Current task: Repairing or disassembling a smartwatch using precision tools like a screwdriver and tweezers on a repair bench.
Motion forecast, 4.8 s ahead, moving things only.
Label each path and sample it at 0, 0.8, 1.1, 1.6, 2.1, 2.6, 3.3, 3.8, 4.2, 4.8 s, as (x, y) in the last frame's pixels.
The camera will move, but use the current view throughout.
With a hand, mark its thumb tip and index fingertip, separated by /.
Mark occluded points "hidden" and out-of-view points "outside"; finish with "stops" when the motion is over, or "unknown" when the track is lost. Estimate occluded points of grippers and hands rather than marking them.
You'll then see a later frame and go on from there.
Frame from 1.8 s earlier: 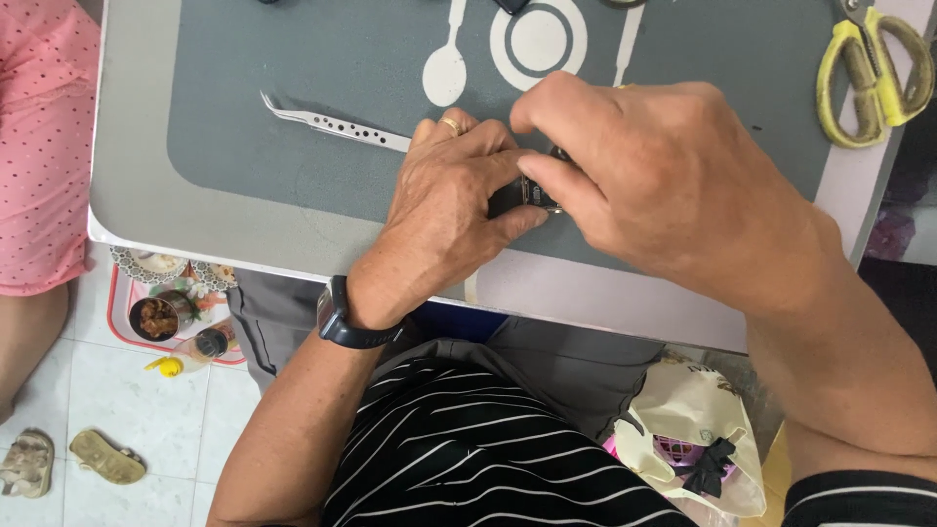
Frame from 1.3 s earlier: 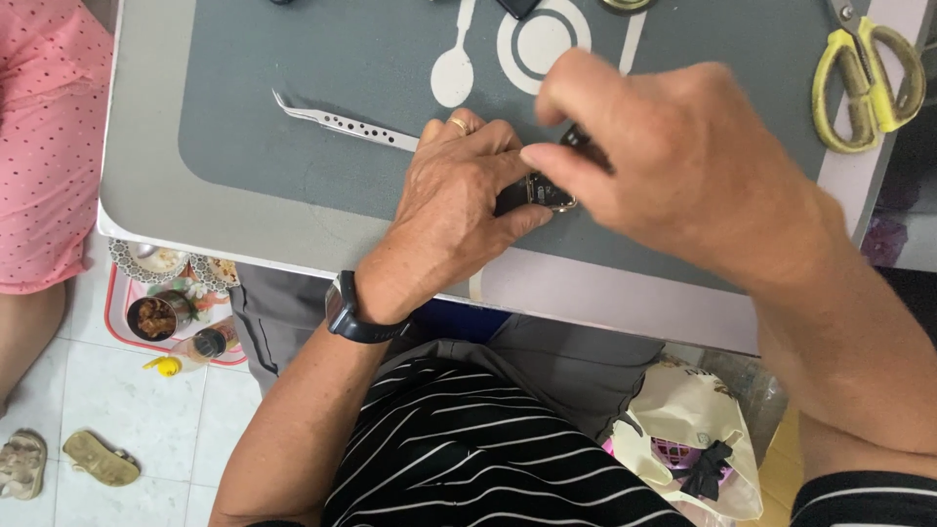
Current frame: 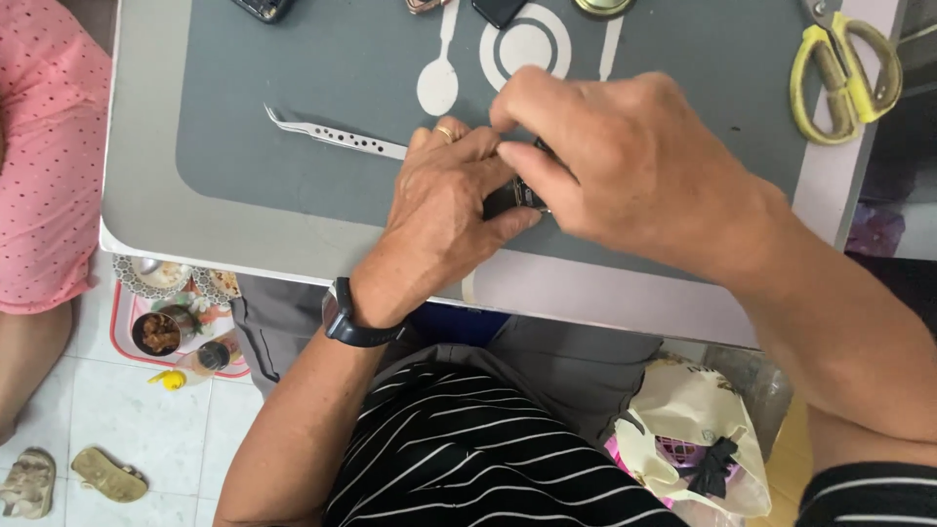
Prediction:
open silver smartwatch case: (533, 192) (570, 231) (584, 246) (581, 238) (585, 217) (518, 189) (519, 188) (518, 189) (511, 190) hidden
black precision screwdriver: (542, 148) (628, 129) (668, 121) (725, 121) (698, 203) (581, 133) (568, 146) (568, 149) hidden hidden
left hand: (535, 214)/(524, 188) (502, 206)/(482, 220) (506, 173)/(517, 175) (567, 254)/(574, 208) (577, 258)/(589, 170) (521, 214)/(522, 150) (527, 217)/(525, 155) (520, 221)/(519, 160) (524, 214)/(517, 164) (523, 216)/(511, 175)
right hand: (517, 137)/(525, 131) (494, 163)/(503, 162) (658, 34)/(633, 23) (786, 92)/(800, 82) (698, 165)/(740, 132) (536, 73)/(525, 52) (522, 92)/(517, 81) (531, 98)/(517, 90) (535, 104)/(500, 112) (474, 120)/(499, 137)

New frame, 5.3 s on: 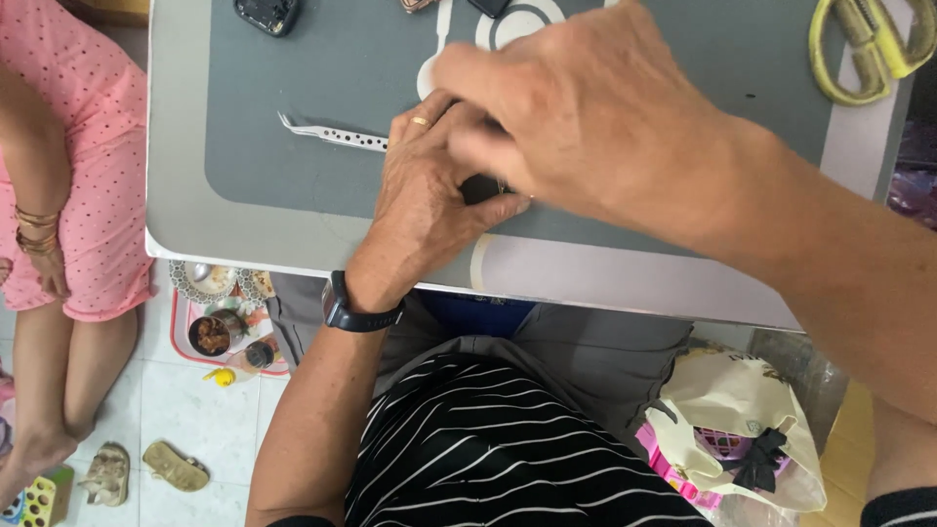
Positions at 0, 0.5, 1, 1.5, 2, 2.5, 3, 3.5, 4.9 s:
open silver smartwatch case: hidden hidden (503, 179) (508, 178) (515, 170) (523, 168) stops
black precision screwdriver: hidden hidden (510, 132) (517, 123) (585, 117) (624, 148) (615, 159) (615, 167) (602, 146)
left hand: (526, 201)/(511, 147) (530, 192)/(508, 168) (512, 197)/(516, 135) (514, 201)/(517, 141) (515, 192)/(511, 153) (530, 187)/(507, 149) (529, 188)/(512, 145) (527, 190)/(514, 143) (527, 192)/(509, 152)
right hand: (469, 107)/(479, 100) (476, 125)/(438, 108) (484, 103)/(456, 87) (491, 107)/(461, 72) (564, 113)/(554, 33) (592, 122)/(621, 81) (575, 142)/(590, 107) (573, 148)/(584, 122) (558, 127)/(560, 107)

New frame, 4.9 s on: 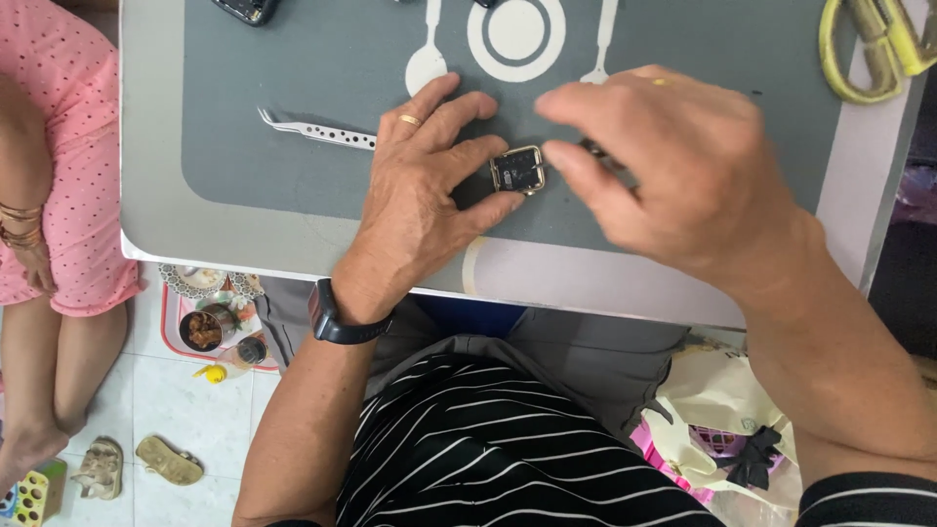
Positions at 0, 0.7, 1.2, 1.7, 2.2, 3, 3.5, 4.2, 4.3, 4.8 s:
black precision screwdriver: (599, 152) (581, 156) (579, 156) (573, 147) (586, 147) (595, 148) (566, 150) (580, 136) (581, 160) (597, 149)
right hand: (552, 131)/(554, 110) (545, 130)/(547, 122) (543, 128)/(541, 120) (572, 140)/(531, 100) (557, 138)/(549, 120) (550, 139)/(571, 120) (580, 144)/(534, 111) (564, 145)/(558, 111) (558, 143)/(537, 131) (531, 135)/(586, 127)

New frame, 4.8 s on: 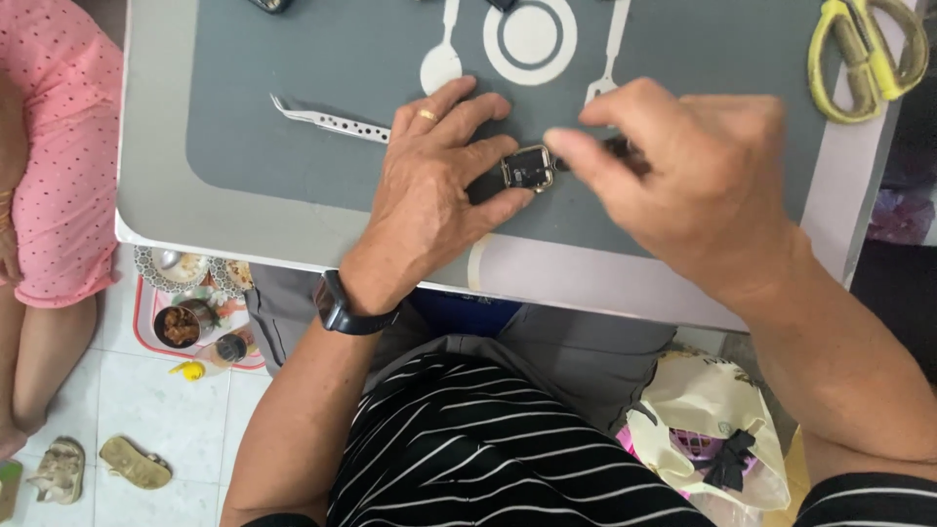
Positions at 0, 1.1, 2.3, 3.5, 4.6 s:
black precision screwdriver: (609, 149) (597, 138) (585, 145) (607, 145) (590, 151)
right hand: (546, 133)/(600, 127) (547, 137)/(571, 95) (589, 148)/(529, 80) (606, 128)/(567, 79) (586, 138)/(549, 95)

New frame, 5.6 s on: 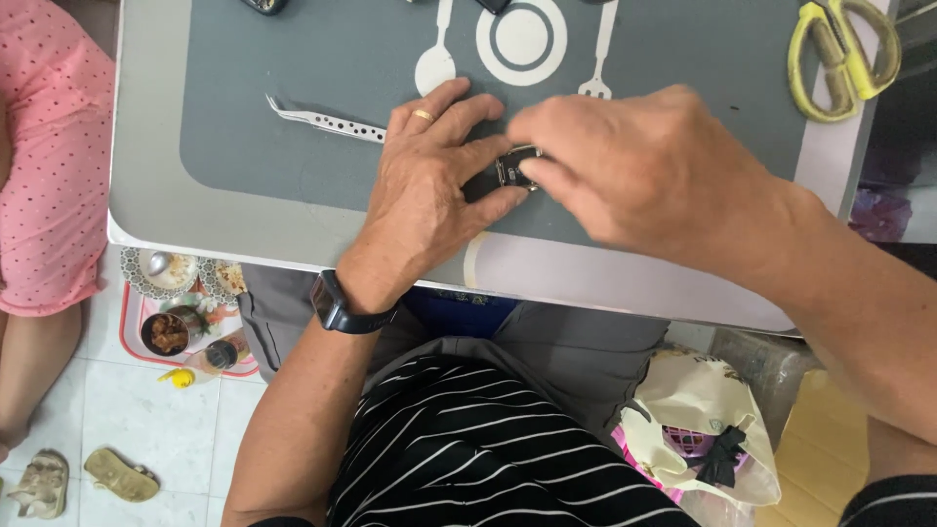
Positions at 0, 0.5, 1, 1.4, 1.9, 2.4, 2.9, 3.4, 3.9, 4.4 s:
black precision screwdriver: (568, 146) (561, 145) (563, 148) (564, 150) (552, 159) (582, 147) (562, 153) stops
left hand: (522, 194)/(518, 141) (523, 195)/(506, 155) (523, 189)/(513, 149) (524, 194)/(509, 157) stops
right hand: (539, 149)/(532, 139) (527, 173)/(587, 121) (526, 144)/(546, 168) (532, 145)/(541, 126) (547, 161)/(513, 115) (536, 133)/(540, 110) (555, 144)/(497, 111) (563, 143)/(503, 110) (565, 153)/(501, 106) (559, 149)/(513, 104)

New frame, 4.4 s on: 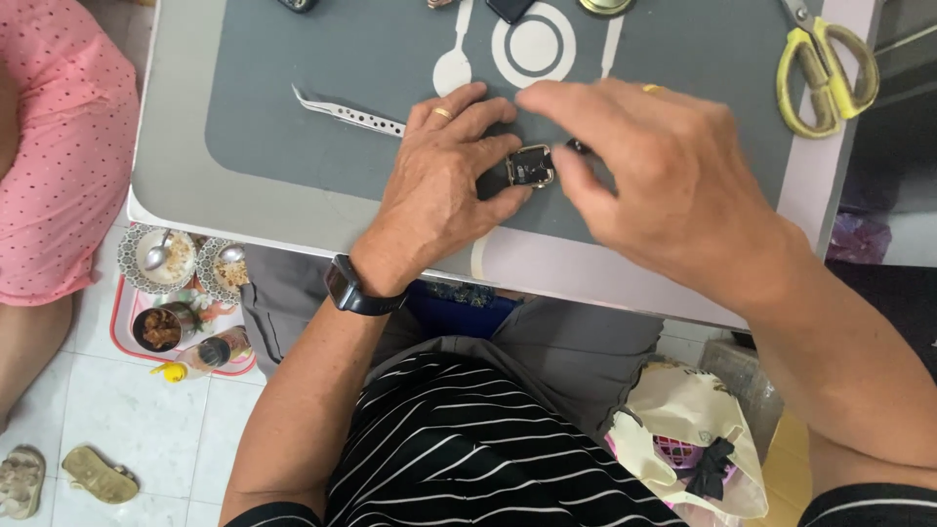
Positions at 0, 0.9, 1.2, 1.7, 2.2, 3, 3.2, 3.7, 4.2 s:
black precision screwdriver: (575, 146) (579, 148) (596, 143) (635, 152) (623, 171) (606, 172) (603, 171) (568, 151) (587, 144)
right hand: (570, 144)/(531, 98) (554, 157)/(542, 81) (562, 148)/(562, 81) (623, 142)/(619, 86) (616, 159)/(610, 118) (605, 159)/(594, 121) (601, 157)/(590, 121) (540, 149)/(539, 120) (542, 162)/(590, 121)

